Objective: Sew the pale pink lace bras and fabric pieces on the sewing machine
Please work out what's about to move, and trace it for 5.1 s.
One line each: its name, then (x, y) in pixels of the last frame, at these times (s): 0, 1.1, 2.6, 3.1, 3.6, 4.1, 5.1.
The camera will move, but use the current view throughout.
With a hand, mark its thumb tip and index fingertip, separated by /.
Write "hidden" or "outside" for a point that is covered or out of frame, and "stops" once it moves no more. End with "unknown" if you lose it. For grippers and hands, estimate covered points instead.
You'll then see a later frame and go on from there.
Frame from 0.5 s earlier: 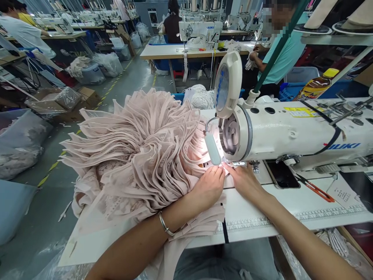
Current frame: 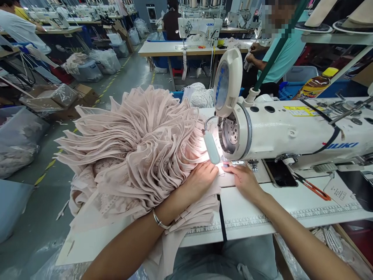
left hand: (213, 174)/(214, 174) (217, 178)/(215, 181) (212, 173)/(219, 173) (212, 172)/(214, 172) (215, 174)/(213, 167) (217, 170)/(217, 163) (211, 165)/(214, 164)
right hand: (235, 172)/(221, 169) (225, 175)/(223, 179) (233, 175)/(222, 175) (233, 174)/(220, 168) (235, 173)/(221, 164) (233, 170)/(225, 170) (230, 171)/(219, 164)

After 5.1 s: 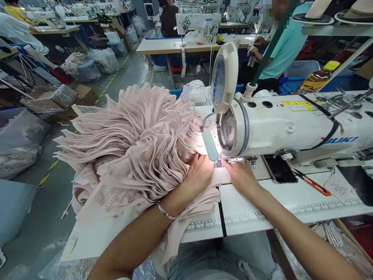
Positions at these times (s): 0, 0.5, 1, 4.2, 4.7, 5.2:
pale pink lace bra piece: hidden hidden hidden (209, 166) (220, 175) (224, 173)
left hand: (210, 162)/(213, 161) (210, 162)/(213, 164) (208, 160)/(207, 152) (206, 175)/(215, 168) (222, 191)/(229, 182) (215, 181)/(219, 171)
right hand: (230, 168)/(219, 162) (231, 168)/(218, 160) (225, 166)/(219, 164) (241, 154)/(239, 152) (233, 171)/(230, 173) (241, 170)/(235, 168)

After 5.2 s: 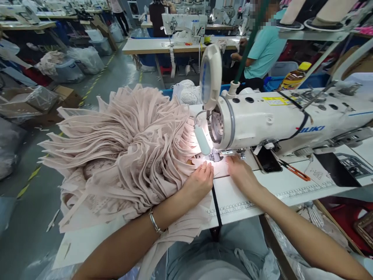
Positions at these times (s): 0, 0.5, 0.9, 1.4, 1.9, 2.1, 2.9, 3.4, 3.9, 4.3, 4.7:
left hand: (209, 175)/(212, 166) (207, 174)/(215, 166) (211, 177)/(216, 166) (210, 172)/(213, 165) (216, 174)/(218, 168) (215, 173)/(218, 165) (213, 169)/(216, 163) (213, 169)/(216, 161) (203, 166)/(208, 166) (206, 165)/(209, 167) (207, 161)/(211, 162)
right hand: (233, 163)/(226, 162) (220, 164)/(219, 165) (221, 163)/(220, 166) (217, 170)/(212, 163) (226, 163)/(213, 159) (227, 163)/(213, 158) (226, 164)/(214, 159) stops

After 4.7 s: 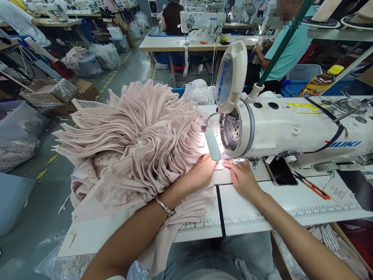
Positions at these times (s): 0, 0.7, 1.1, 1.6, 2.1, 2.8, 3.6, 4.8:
left hand: (215, 166)/(219, 167) (214, 169)/(219, 165) (218, 174)/(217, 175) (217, 171)/(216, 174) (216, 171)/(215, 176) (212, 172)/(216, 174) (214, 170)/(216, 169) (216, 165)/(215, 163)
right hand: (232, 170)/(221, 165) (234, 170)/(223, 165) (225, 172)/(223, 174) (227, 169)/(224, 172) (234, 175)/(221, 172) (235, 173)/(222, 175) (234, 173)/(221, 169) (235, 166)/(223, 161)

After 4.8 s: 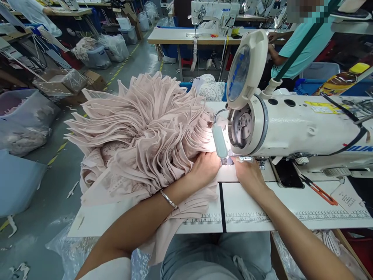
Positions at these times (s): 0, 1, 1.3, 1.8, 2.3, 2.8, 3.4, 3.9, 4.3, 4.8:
pale pink lace bra piece: hidden hidden hidden hidden hidden (210, 186) (213, 173) (223, 172) stops
left hand: (220, 162)/(219, 160) (218, 160)/(220, 157) (216, 160)/(219, 158) (214, 157)/(216, 156) (215, 156)/(218, 158) (202, 186)/(192, 192) (213, 224)/(210, 231) (205, 179)/(215, 169) (214, 171)/(220, 164) (216, 176)/(222, 168)
right hand: (239, 164)/(228, 159) (239, 168)/(224, 156) (240, 169)/(224, 157) (241, 170)/(224, 159) (230, 164)/(225, 163) (223, 184)/(225, 190) (232, 172)/(233, 173) (241, 175)/(233, 175) (246, 171)/(237, 170) (231, 165)/(229, 166)

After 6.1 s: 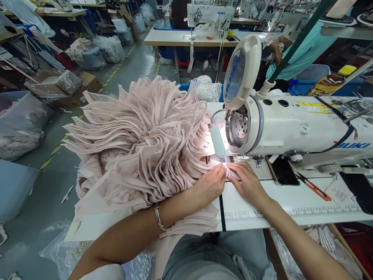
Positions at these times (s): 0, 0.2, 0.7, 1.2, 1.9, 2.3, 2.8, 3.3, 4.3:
left hand: (221, 177)/(226, 170) (222, 177)/(227, 171) (225, 176)/(226, 172) (226, 176)/(229, 168) (224, 172)/(227, 165) (224, 171)/(228, 164) (214, 168)/(219, 166) (218, 168)/(224, 164) (219, 170)/(219, 175)
right hand: (229, 175)/(225, 164) (229, 174)/(222, 164) (233, 168)/(223, 163) (237, 168)/(223, 160) (236, 168)/(223, 160) (236, 167)/(223, 161) (238, 168)/(223, 163) (235, 168)/(225, 163) (235, 172)/(224, 171)

